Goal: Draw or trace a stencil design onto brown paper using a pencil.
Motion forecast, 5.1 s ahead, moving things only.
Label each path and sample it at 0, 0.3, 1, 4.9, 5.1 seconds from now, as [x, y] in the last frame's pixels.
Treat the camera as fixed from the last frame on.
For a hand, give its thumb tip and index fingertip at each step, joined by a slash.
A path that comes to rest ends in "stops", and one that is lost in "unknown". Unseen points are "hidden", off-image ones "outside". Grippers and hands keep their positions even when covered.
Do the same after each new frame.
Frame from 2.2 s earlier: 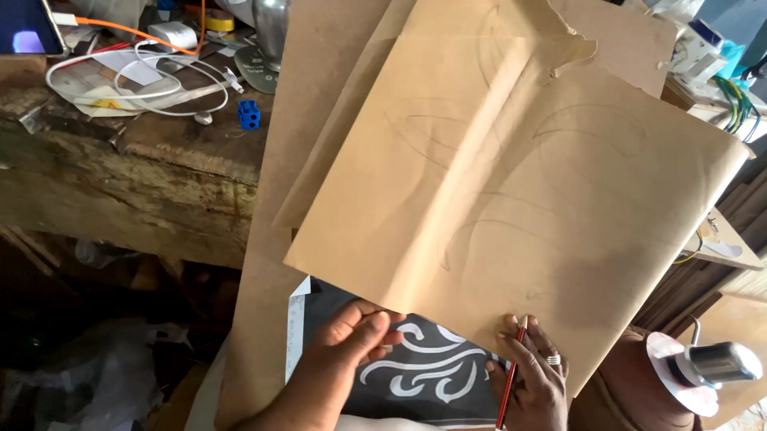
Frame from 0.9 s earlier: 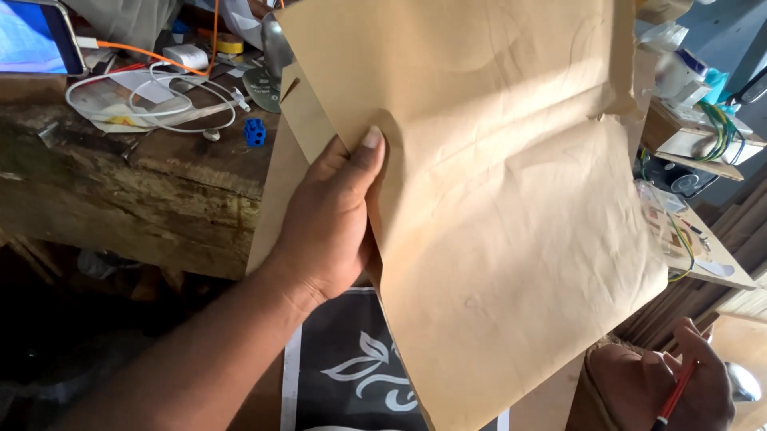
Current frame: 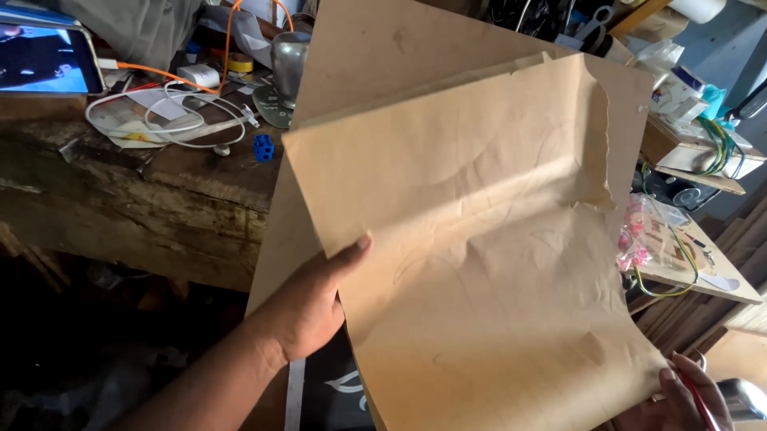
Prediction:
large brown paper sheet: [479, 251] [470, 256] [466, 258] [484, 237] [489, 227]
red pencil: [695, 397] [683, 395] [676, 393] hidden [726, 359]
left hand: [366, 242]/[402, 241] [346, 280]/[374, 265] [317, 257]/[367, 272] [293, 358]/[361, 307] [300, 346]/[358, 286]
right hand: [669, 386]/[669, 366] [657, 377]/[658, 365] [637, 382]/[646, 369] unknown

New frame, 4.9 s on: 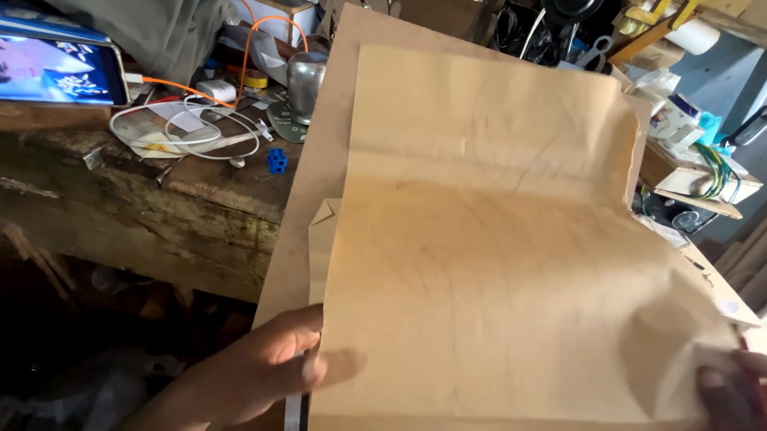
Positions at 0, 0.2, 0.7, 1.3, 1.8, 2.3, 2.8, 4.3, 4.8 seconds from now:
large brown paper sheet: [497, 251] [495, 246] [522, 242] [496, 233] [482, 232] [471, 227] stops
black and white floral stencil print: [295, 413] [295, 413] [295, 413] [295, 413] [295, 413] [295, 413] [295, 413] [233, 353] [194, 223]
red pencil: hidden [722, 382] [746, 369] [701, 395] [517, 374] [494, 364] [494, 346] [504, 338] [505, 335]
left hand: [320, 359]/[375, 317] [325, 349]/[373, 297] [359, 411]/[395, 337] [346, 353]/[356, 331] [341, 357]/[348, 329] [348, 353]/[313, 294] [406, 400]/[399, 326] [168, 315]/[159, 320] unknown

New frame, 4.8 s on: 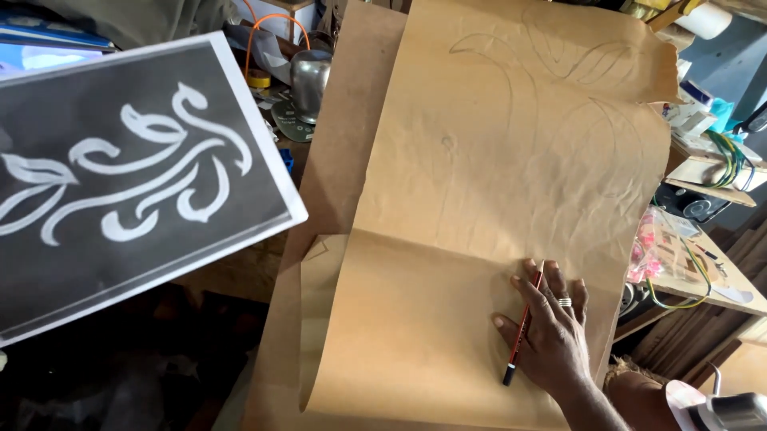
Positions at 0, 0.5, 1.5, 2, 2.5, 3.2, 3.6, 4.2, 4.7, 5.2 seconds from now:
black and white floral stencil print: [207, 222] [164, 96] [193, 96] [238, 126] [237, 144] [231, 148] stops
red pencil: [523, 327] [522, 328] [521, 330] [522, 329] [521, 330] [523, 330] [524, 327] [523, 294] [531, 254] [529, 231]
right hand: [498, 320]/[518, 279] [497, 321]/[517, 281] [496, 322]/[516, 281] [496, 322]/[516, 282] [497, 324]/[516, 283] [496, 323]/[516, 282] [497, 322]/[517, 278] [499, 291]/[518, 243] [506, 256]/[524, 207] [502, 234]/[520, 185]

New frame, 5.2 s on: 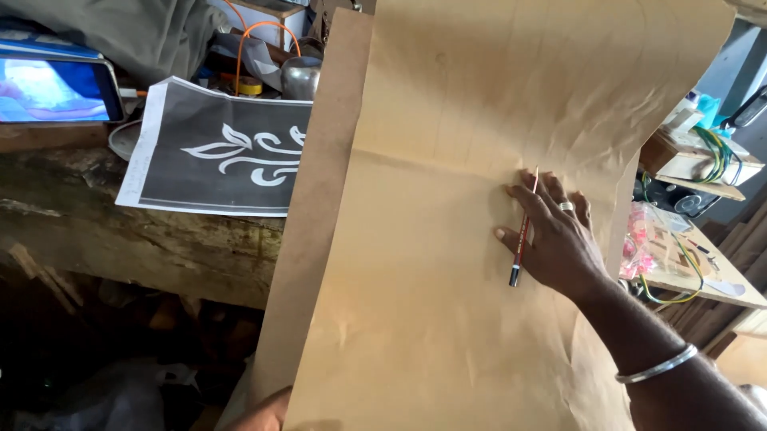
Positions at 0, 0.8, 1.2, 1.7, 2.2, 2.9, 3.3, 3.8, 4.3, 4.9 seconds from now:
large brown paper sheet: [479, 204] [474, 210] [476, 215] [479, 219] [476, 218] [481, 232] [481, 237] [486, 236] [496, 231] [496, 231]
red pencil: [524, 231] [530, 203] [531, 201] [532, 202] [531, 203] [529, 202] [530, 204] [530, 209] [498, 336] [545, 378]
left hand: [305, 400]/[331, 364] [266, 423]/[302, 368] [320, 401]/[318, 369] [327, 417]/[339, 363] [321, 399]/[327, 370] outside/[481, 389] outside/[450, 390] outside/[438, 401] outside/[439, 397] [431, 358]/[446, 305]
right hand: [498, 235]/[513, 187] [503, 210]/[519, 164] [503, 209]/[518, 162] [506, 209]/[521, 162] [504, 210]/[517, 164] [505, 211]/[518, 165] [505, 211]/[520, 166] [504, 210]/[521, 169] [478, 327]/[495, 286] [522, 361]/[553, 329]

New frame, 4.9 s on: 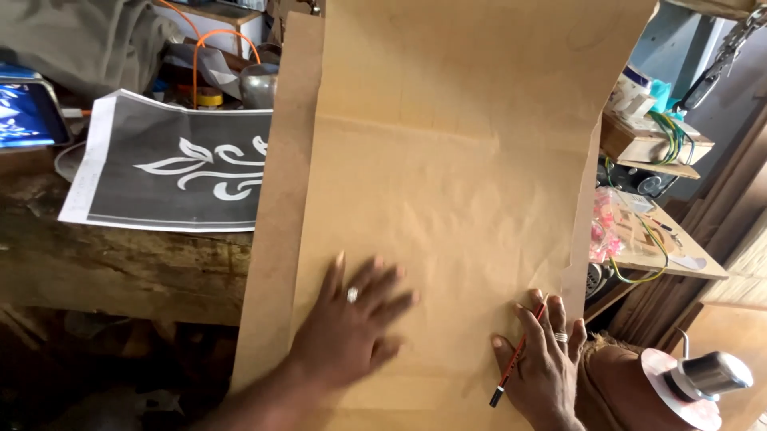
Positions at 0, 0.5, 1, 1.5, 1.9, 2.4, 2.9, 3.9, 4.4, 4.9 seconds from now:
red pencil: [516, 356] [517, 361] [481, 395] [491, 392] [495, 384] [501, 371] [504, 364] [507, 361] stops
left hand: [403, 348]/[414, 294] [420, 197]/[409, 142] [420, 196]/[409, 143] [419, 192]/[407, 142] [419, 192]/[406, 141] [419, 194]/[406, 142] [421, 194]/[408, 140] [406, 233]/[397, 184] [357, 291]/[345, 259] [140, 235]/[101, 219]
right hand: [494, 342]/[521, 308] [497, 345]/[519, 318] [459, 382]/[477, 354] [469, 382]/[489, 354] [469, 380]/[488, 355] [473, 376]/[493, 354] [471, 374]/[490, 355] [489, 363]/[490, 353] [488, 358]/[487, 346] [472, 371]/[490, 352]

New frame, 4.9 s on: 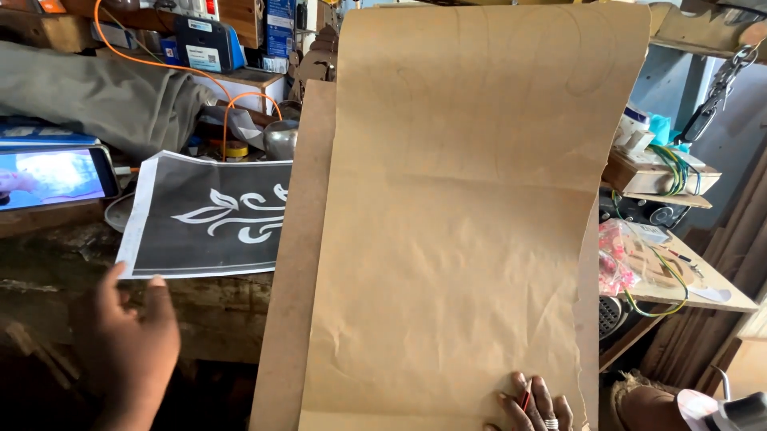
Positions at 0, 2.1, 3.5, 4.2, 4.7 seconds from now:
black and white floral stencil print: [216, 215] [181, 208] [391, 373] [383, 321] [385, 315]
red pencil: [525, 401] [525, 404] [519, 425] [533, 410] [564, 300]
left hand: [165, 281]/[133, 267] [16, 191]/[25, 186] [349, 388]/[337, 321] [346, 315]/[327, 249] [347, 313]/[328, 250]
right hand: [489, 417]/[507, 395] [490, 418]/[507, 399] [490, 427]/[508, 402] [494, 409]/[517, 386] [534, 289]/[565, 254]

